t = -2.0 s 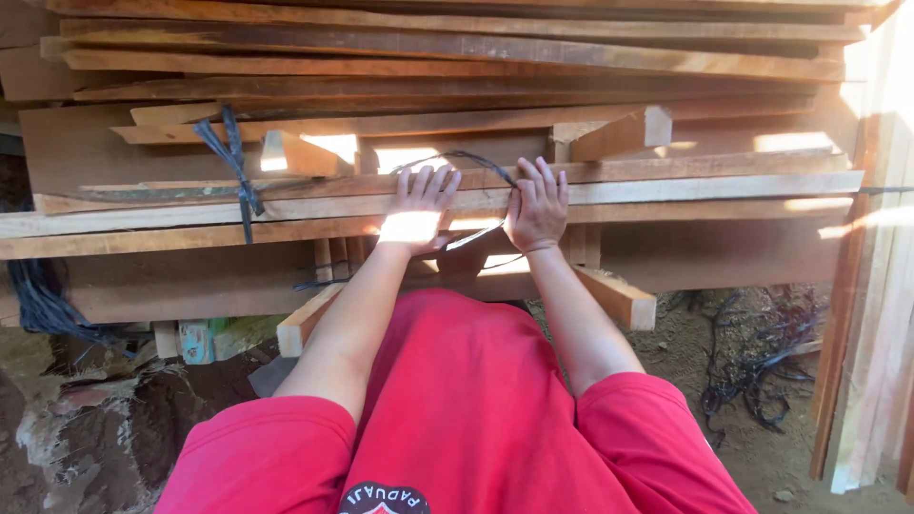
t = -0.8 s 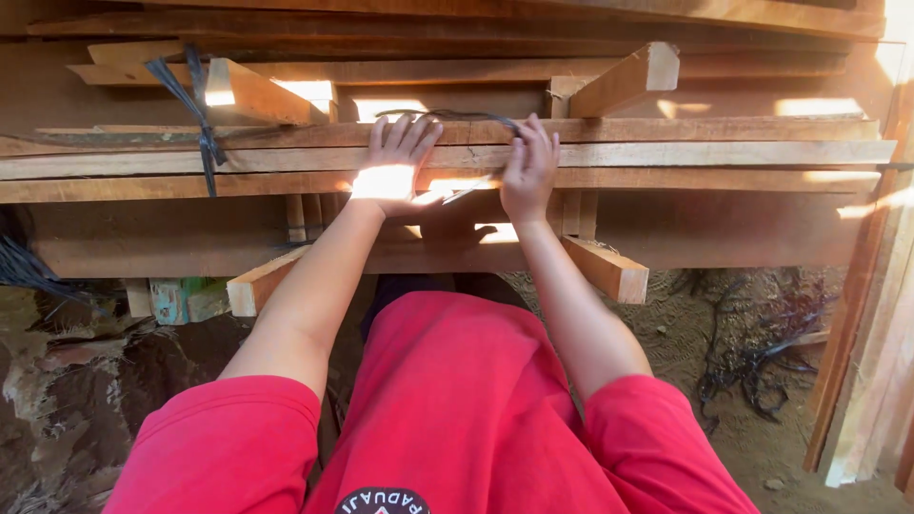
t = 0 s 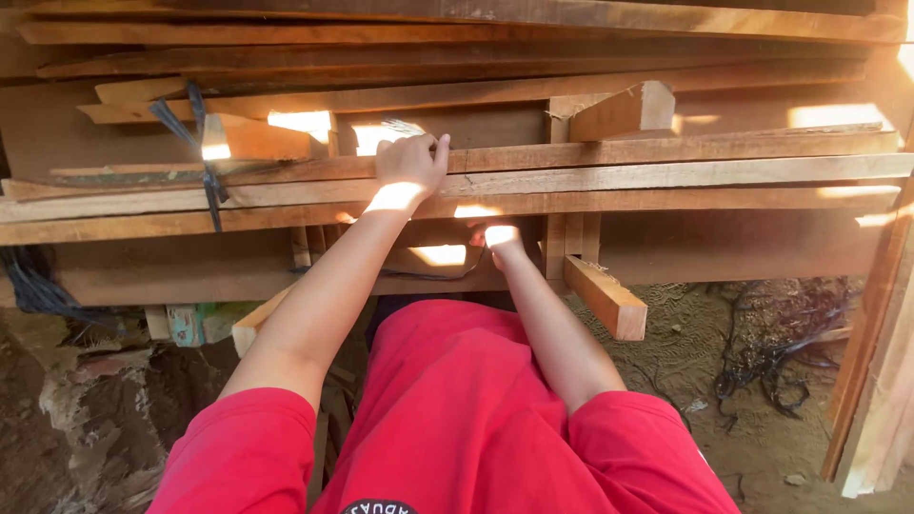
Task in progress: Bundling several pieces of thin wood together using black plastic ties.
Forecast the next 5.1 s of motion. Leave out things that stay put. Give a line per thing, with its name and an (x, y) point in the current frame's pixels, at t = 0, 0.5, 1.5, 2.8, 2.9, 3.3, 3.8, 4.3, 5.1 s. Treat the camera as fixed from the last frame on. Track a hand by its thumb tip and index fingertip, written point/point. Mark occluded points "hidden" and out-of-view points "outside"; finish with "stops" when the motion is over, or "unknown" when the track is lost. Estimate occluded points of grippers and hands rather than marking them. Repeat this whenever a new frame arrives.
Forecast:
black plastic tie: (466, 273) (471, 267) (474, 111) (448, 112) (481, 117) (488, 117) (508, 174) (500, 156) (515, 185)
left hand: (448, 140)/(434, 156) (499, 148)/(473, 152) (478, 107)/(482, 139) (339, 23)/(366, 41) (325, 27)/(348, 38) (483, 143)/(486, 113) (484, 115)/(492, 143) (500, 143)/(502, 170) (491, 121)/(490, 146)
right hand: (478, 230)/(472, 229) (486, 210)/(469, 226) (507, 191)/(504, 219) (483, 138)/(482, 145) (482, 134)/(475, 143) (482, 107)/(479, 126) (550, 61)/(521, 85) (526, 25)/(570, 16) (505, 249)/(486, 261)

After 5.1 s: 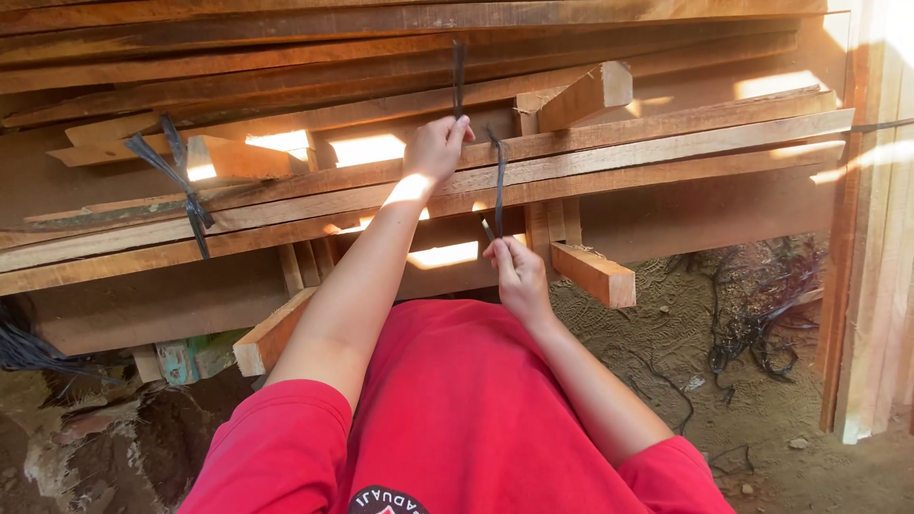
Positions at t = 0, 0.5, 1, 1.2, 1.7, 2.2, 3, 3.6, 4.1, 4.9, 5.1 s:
black plastic tie: (500, 178) (485, 159) (477, 154) (472, 155) (491, 145) (492, 127) (461, 112) (466, 106) (469, 116) (464, 121) (466, 129)
left hand: (468, 119)/(470, 144) (461, 127)/(470, 148) (468, 131)/(474, 152) (464, 129)/(468, 151) (467, 105)/(477, 121) (464, 107)/(467, 129) (440, 82)/(419, 93) (462, 99)/(470, 118) (476, 120)/(475, 118) (470, 121)/(469, 131) (471, 115)/(466, 122)
right hand: (498, 243)/(481, 257) (484, 32)/(467, 51) (453, 19)/(442, 39) (492, 62)/(503, 51) (488, 179)/(480, 175) (494, 146)/(480, 146) (468, 119)/(456, 138) (476, 103)/(471, 121) (481, 107)/(473, 120) (477, 129)/(469, 127) (476, 141)/(462, 134)

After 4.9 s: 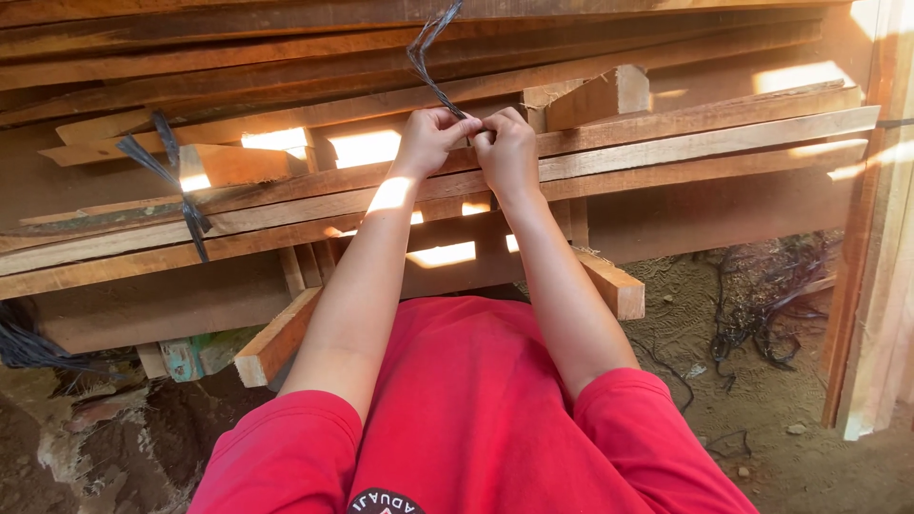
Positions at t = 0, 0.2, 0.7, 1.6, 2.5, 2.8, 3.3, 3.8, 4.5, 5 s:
black plastic tie: (470, 123) (472, 131) (468, 129) (467, 155) (469, 120) (466, 121) (470, 124) (469, 124) (471, 126) (479, 143)
left hand: (476, 123)/(475, 133) (477, 117)/(472, 124) (479, 115)/(472, 122) (456, 109)/(460, 131) (480, 125)/(465, 149) (478, 121)/(464, 149) (474, 120)/(458, 147) (473, 120)/(463, 143) (482, 127)/(466, 153) (478, 116)/(478, 140)
right hand: (484, 132)/(475, 130) (482, 145)/(467, 137) (469, 135)/(467, 131) (474, 180)/(469, 186) (476, 171)/(475, 175) (478, 172)/(475, 176) (475, 176)/(477, 172) (474, 177)/(478, 171) (472, 176)/(482, 180) (488, 164)/(480, 180)

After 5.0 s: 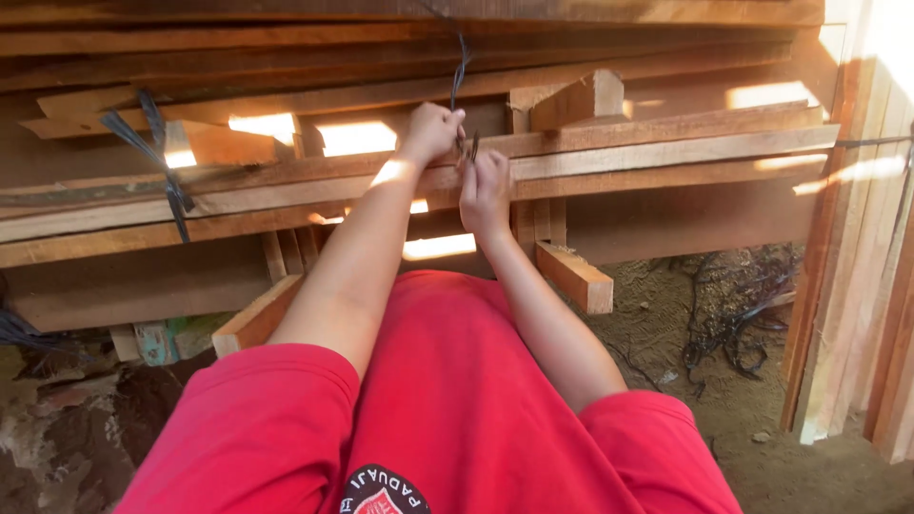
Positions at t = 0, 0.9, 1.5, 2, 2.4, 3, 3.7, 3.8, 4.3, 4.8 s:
black plastic tie: (461, 140) (459, 142) (455, 137) (463, 142) (468, 132) (464, 120) stops
left hand: (462, 115)/(462, 138) (459, 134)/(458, 138) (454, 126)/(456, 128) (463, 121)/(470, 132) (467, 139)/(470, 139) (466, 130)/(470, 133) (471, 118)/(483, 117) stops
right hand: (468, 159)/(460, 175) (456, 171)/(458, 182) (456, 165)/(451, 165) (453, 177)/(456, 190) (461, 147)/(454, 169) (467, 123)/(460, 143) (467, 89)/(460, 107) (474, 87)/(465, 108) (468, 129)/(468, 119) (460, 119)/(467, 116)

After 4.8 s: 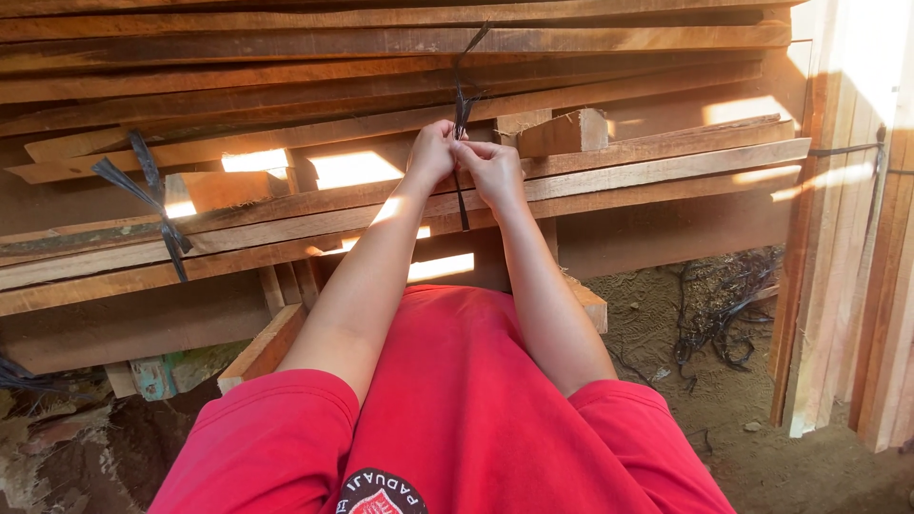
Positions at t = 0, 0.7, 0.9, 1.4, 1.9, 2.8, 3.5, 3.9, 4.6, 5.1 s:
black plastic tie: (458, 146) (459, 170) (456, 173) (455, 163) stops
left hand: (461, 134)/(467, 141) (454, 139)/(461, 147) (453, 142)/(458, 147) (439, 105)/(449, 111) (477, 141)/(469, 134) (455, 162)/(455, 161) (450, 157)/(452, 154) (453, 156)/(455, 154) stops
right hand: (450, 146)/(456, 142) (471, 173)/(458, 187) (453, 194)/(448, 202) (458, 145)/(462, 156) (462, 147)/(454, 156) (464, 146)/(458, 154) (462, 150)/(470, 142) (454, 164)/(467, 141) (462, 155)/(450, 139) (462, 153)/(454, 149)

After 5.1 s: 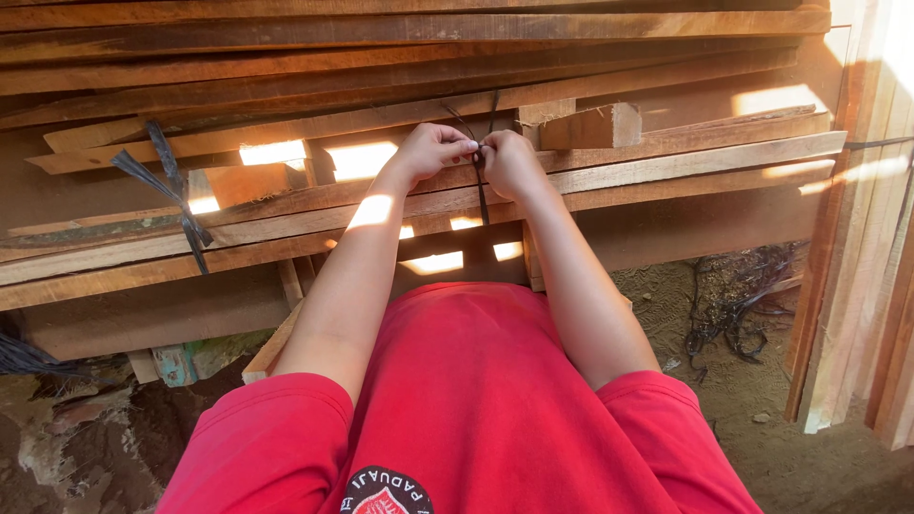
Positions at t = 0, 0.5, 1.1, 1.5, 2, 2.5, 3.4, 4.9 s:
left hand: (474, 141)/(475, 142) (474, 140)/(473, 140) (480, 112)/(474, 147) (468, 124)/(470, 131) (459, 113)/(456, 125) (459, 113)/(454, 124) (446, 106)/(431, 113) (418, 240)/(395, 169)
right hand: (479, 145)/(471, 141) (482, 154)/(480, 148) (478, 139)/(474, 131) (482, 155)/(473, 148) (487, 173)/(488, 173) (469, 168)/(471, 181) (483, 184)/(505, 159) (489, 186)/(492, 157)

